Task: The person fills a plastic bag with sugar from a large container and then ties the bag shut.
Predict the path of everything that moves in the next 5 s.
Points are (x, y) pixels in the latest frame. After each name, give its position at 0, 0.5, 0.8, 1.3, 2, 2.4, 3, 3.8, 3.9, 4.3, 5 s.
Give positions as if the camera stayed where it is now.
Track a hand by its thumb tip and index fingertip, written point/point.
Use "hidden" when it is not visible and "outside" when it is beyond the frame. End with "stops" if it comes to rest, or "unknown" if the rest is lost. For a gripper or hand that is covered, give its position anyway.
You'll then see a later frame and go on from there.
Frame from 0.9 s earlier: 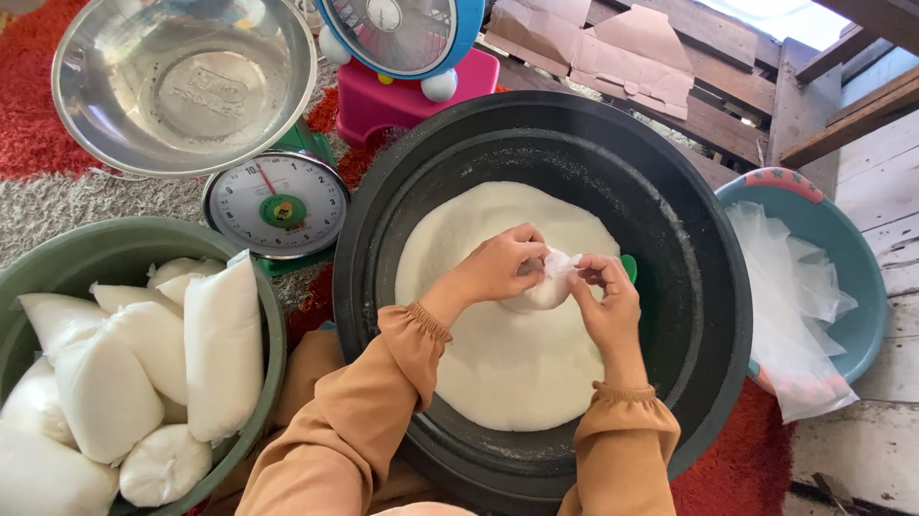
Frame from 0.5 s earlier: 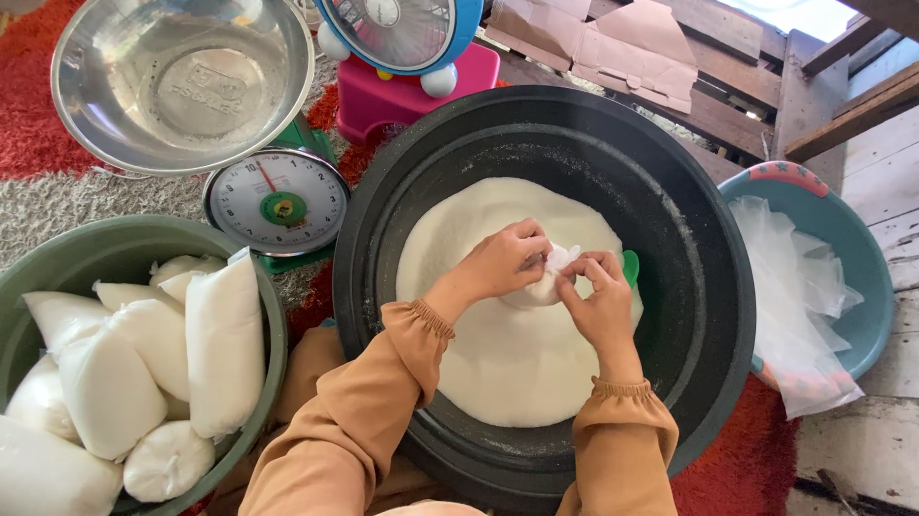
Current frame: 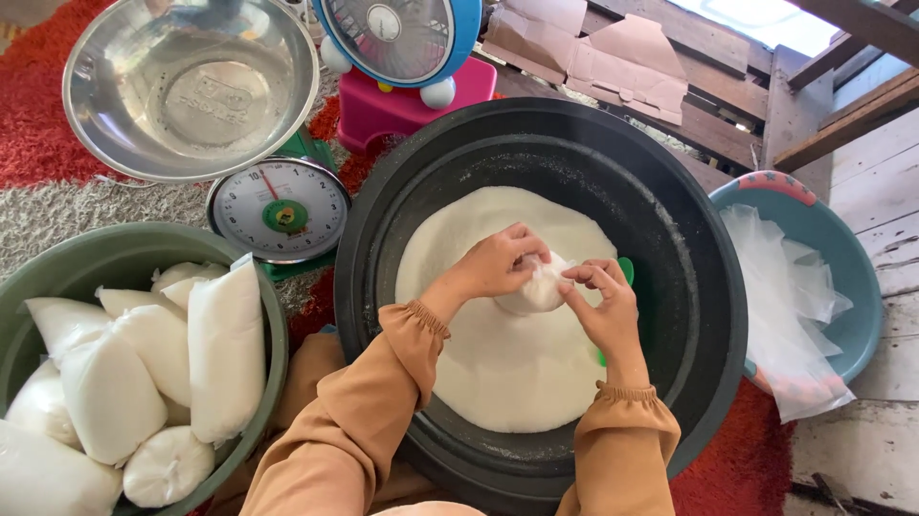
left hand: (532, 274)/(538, 267) (537, 270)/(538, 267) (539, 282)/(538, 272) (545, 289)/(548, 270) (540, 279)/(544, 270) (549, 280)/(545, 267) (549, 276)/(553, 245) (551, 261)/(550, 252) (555, 276)/(554, 233) (563, 275)/(567, 269) (556, 265)/(556, 261)
right hand: (560, 287)/(565, 279) (559, 286)/(568, 284) (547, 287)/(562, 282) (558, 283)/(564, 281) (560, 286)/(564, 278) (562, 283)/(568, 282) (568, 285)/(577, 283) (572, 286)/(583, 283) (571, 288)/(582, 284) (574, 292)/(591, 283) (609, 284)/(624, 278)

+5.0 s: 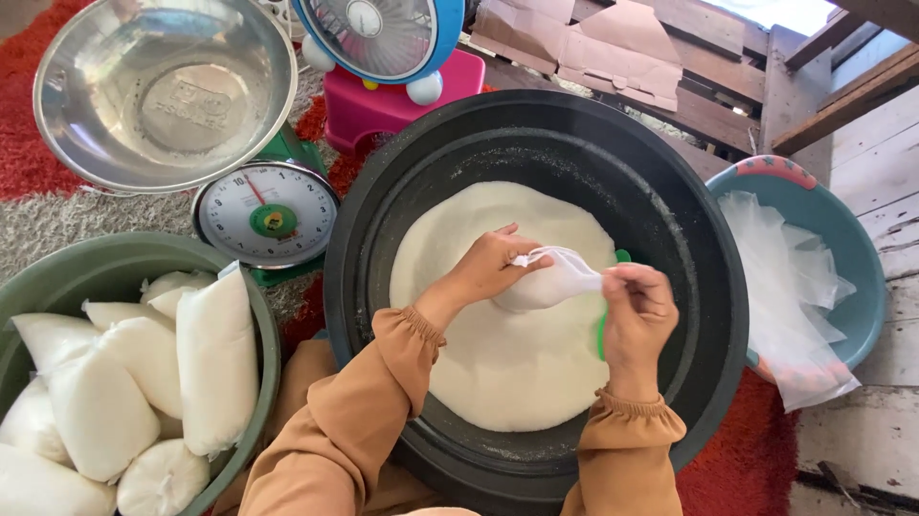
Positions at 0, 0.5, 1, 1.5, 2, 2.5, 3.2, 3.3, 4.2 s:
left hand: (547, 261)/(548, 257) (549, 253)/(554, 257) (553, 258)/(553, 253) (558, 262)/(559, 254) (561, 262)/(559, 255) (556, 260)/(572, 250) (557, 257)/(557, 251) stops
right hand: (601, 279)/(616, 272) (590, 279)/(591, 274) (581, 277)/(589, 278) (568, 281)/(578, 284) (574, 285)/(584, 287) (579, 279)/(585, 282) (576, 267)/(613, 239) (565, 261)/(585, 251) (578, 269)/(587, 272)

